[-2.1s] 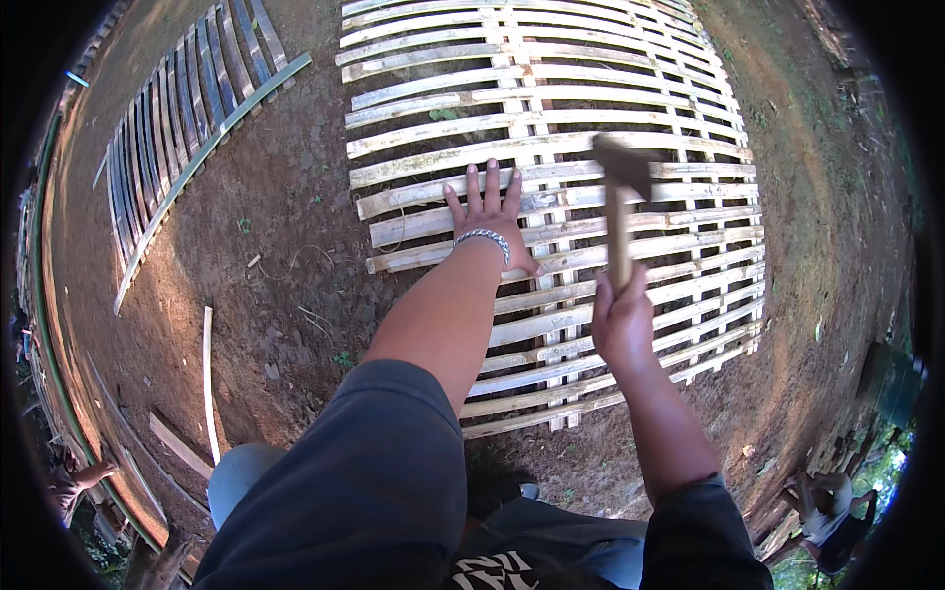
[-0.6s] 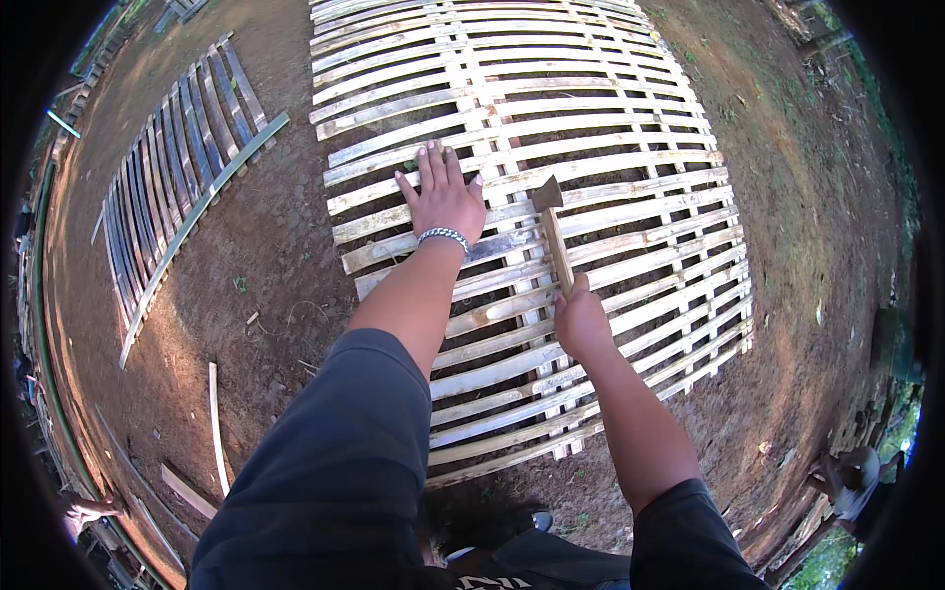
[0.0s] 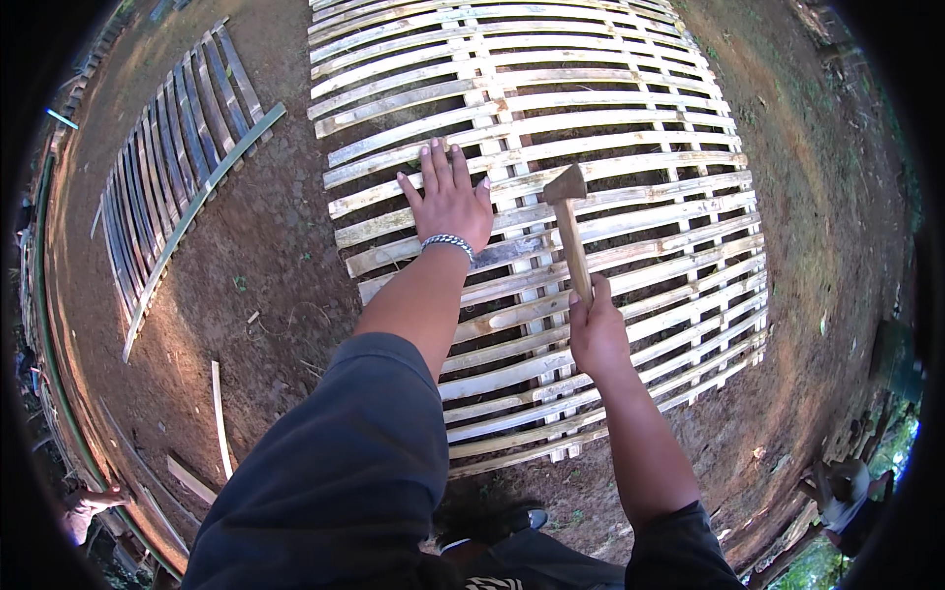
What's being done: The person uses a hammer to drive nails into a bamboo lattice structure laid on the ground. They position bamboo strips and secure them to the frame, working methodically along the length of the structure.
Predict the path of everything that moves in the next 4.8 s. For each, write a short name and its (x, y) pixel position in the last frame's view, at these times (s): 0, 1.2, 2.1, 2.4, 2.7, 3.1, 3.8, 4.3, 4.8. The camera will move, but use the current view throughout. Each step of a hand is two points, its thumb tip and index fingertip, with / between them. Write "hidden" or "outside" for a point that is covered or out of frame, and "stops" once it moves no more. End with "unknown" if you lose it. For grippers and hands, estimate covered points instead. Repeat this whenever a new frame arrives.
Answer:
hatchet with wooden handle: (570, 230) (595, 206) (561, 250) (556, 249) (591, 175) (558, 228) (553, 232) (692, 160) (573, 221)
right hand: (573, 299)/(591, 280) (609, 280)/(620, 269) (572, 315)/(590, 295) (570, 314)/(585, 298) (583, 261)/(603, 240) (598, 272)/(610, 264) (567, 311)/(582, 292) (616, 233)/(638, 222) (582, 274)/(600, 262)

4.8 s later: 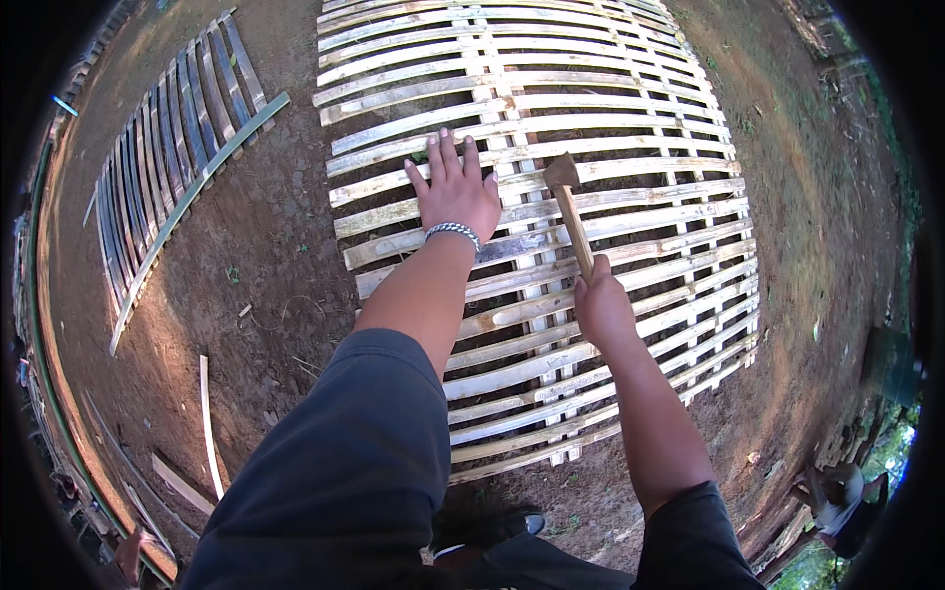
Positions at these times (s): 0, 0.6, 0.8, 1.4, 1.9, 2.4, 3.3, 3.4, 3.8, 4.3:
hatchet with wooden handle: (571, 215) (660, 168) (571, 200) (553, 223) (573, 171) (579, 119) (540, 218) (578, 168) (581, 203) (562, 199)
right hand: (581, 269)/(598, 257) (609, 223)/(606, 233) (575, 256)/(581, 261) (573, 255)/(582, 260) (573, 242)/(586, 238) (573, 216)/(592, 202) (566, 273)/(583, 254) (568, 254)/(587, 236) (561, 274)/(579, 258) (554, 256)/(572, 257)

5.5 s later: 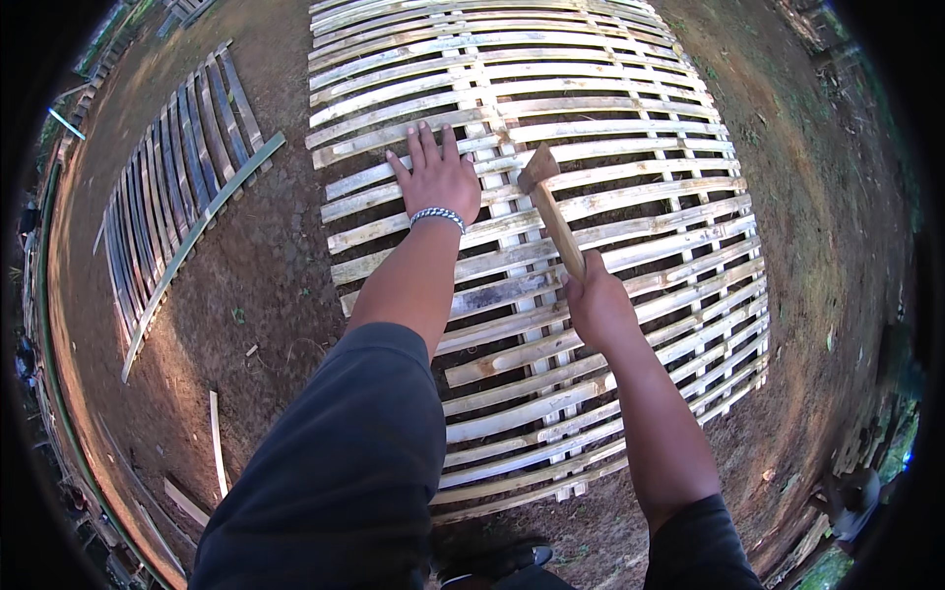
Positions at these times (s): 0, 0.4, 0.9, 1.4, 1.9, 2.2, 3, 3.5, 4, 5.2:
hatchet with wooden handle: (552, 214) (611, 191) (628, 181) (554, 195) (555, 212) (563, 135) (540, 102) (530, 196) (557, 196) (650, 480)
right hand: (570, 266)/(587, 261) (604, 235)/(602, 246) (582, 249)/(591, 253) (566, 257)/(584, 254) (574, 270)/(592, 268) (575, 231)/(595, 222) (578, 214)/(594, 202) (570, 260)/(585, 244) (573, 276)/(589, 265) (617, 515)/(633, 507)

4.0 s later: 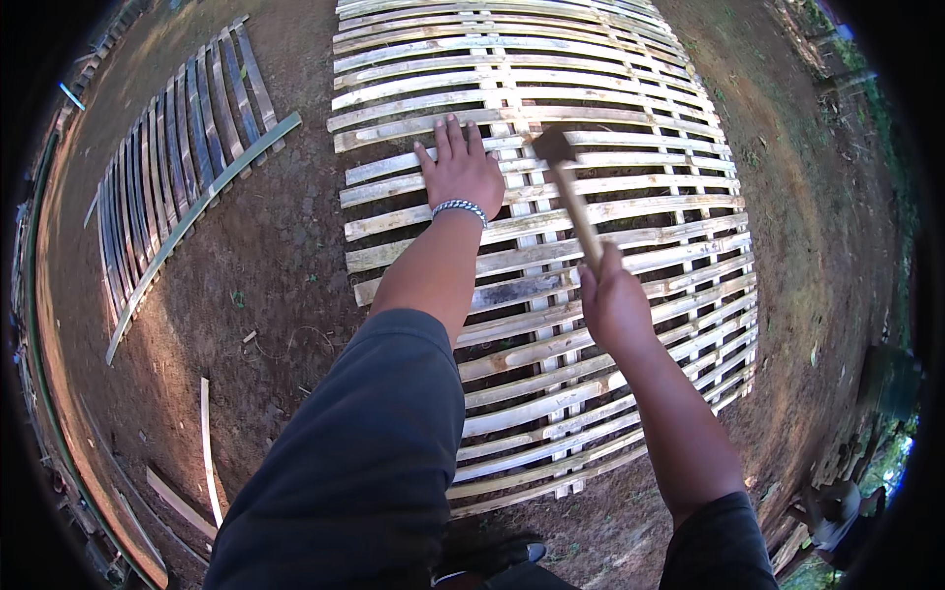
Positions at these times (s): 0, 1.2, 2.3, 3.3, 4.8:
hatchet with wooden handle: (573, 202) (635, 480) (539, 514) (490, 536) hidden
large pale bamboo lattice panel: (551, 180) (551, 180) (551, 180) (551, 180) (540, 149)
left hand: (486, 153)/(464, 120) (354, 422)/(326, 381) (277, 241)/(276, 246) (349, 150)/(348, 175) (364, 183)/(379, 204)
right hand: (583, 279)/(598, 269) (605, 515)/(619, 507) (477, 541)/(471, 554) (445, 524)/(454, 540) (335, 419)/(366, 446)

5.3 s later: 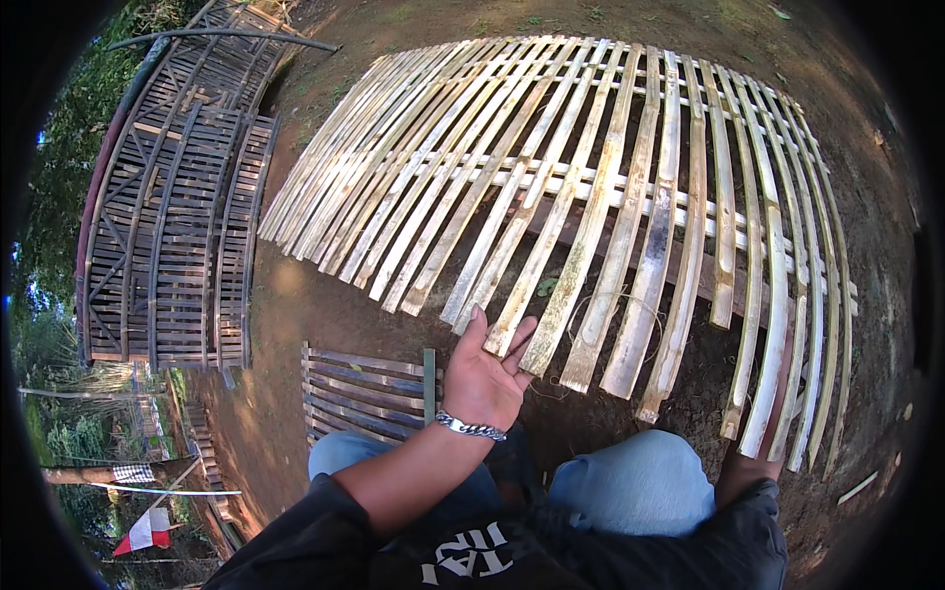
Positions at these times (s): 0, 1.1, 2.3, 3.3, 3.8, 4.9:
brown wooden support beam: (650, 258) (525, 224) (511, 201) (511, 201) (511, 201) hidden
left hand: (474, 306)/(508, 306) (483, 310)/(509, 305) (530, 320)/(546, 335) (557, 324)/(566, 333) (551, 342)/(556, 356) (519, 214)/(476, 214)
right hand: (609, 431)/(663, 419) (587, 426)/(626, 419) (676, 468)/(695, 473) (751, 475)/(762, 477) (807, 436)/(822, 437) (814, 449)/(832, 447)

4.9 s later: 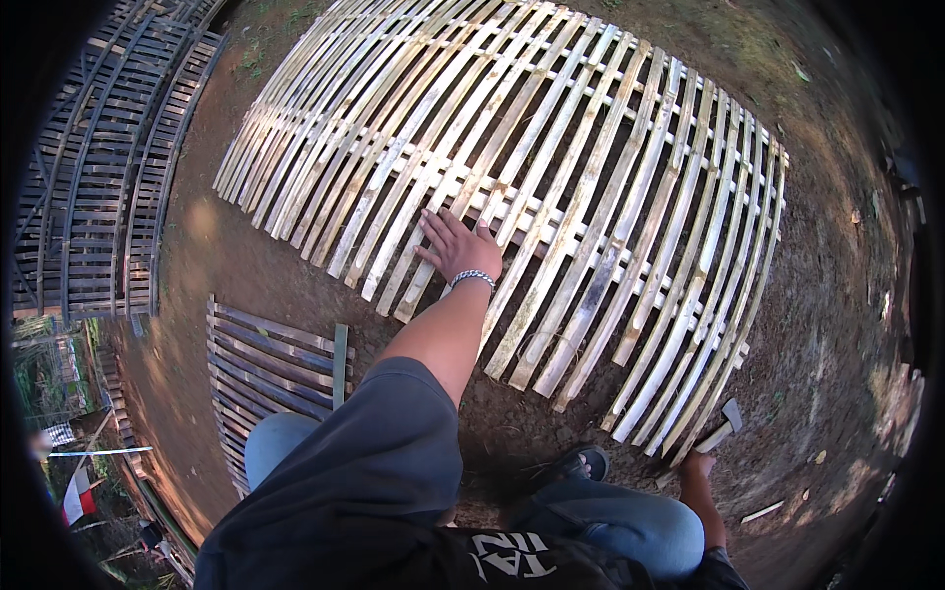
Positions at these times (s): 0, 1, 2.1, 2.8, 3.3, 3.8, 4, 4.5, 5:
hatchet with wooden handle: (716, 435) (576, 169) (544, 117) (559, 122) (545, 214) (566, 201) (550, 201) (533, 175) (536, 212)
left hand: (486, 221)/(443, 209) (501, 223)/(455, 211) stops
right hand: (694, 451)/(710, 453) (593, 243)/(608, 222) (597, 171)/(608, 178) (603, 200)/(616, 182) (597, 266)/(609, 244) (606, 258)/(617, 239) (605, 256)/(614, 235) (586, 241)/(595, 219) (599, 262)/(607, 243)

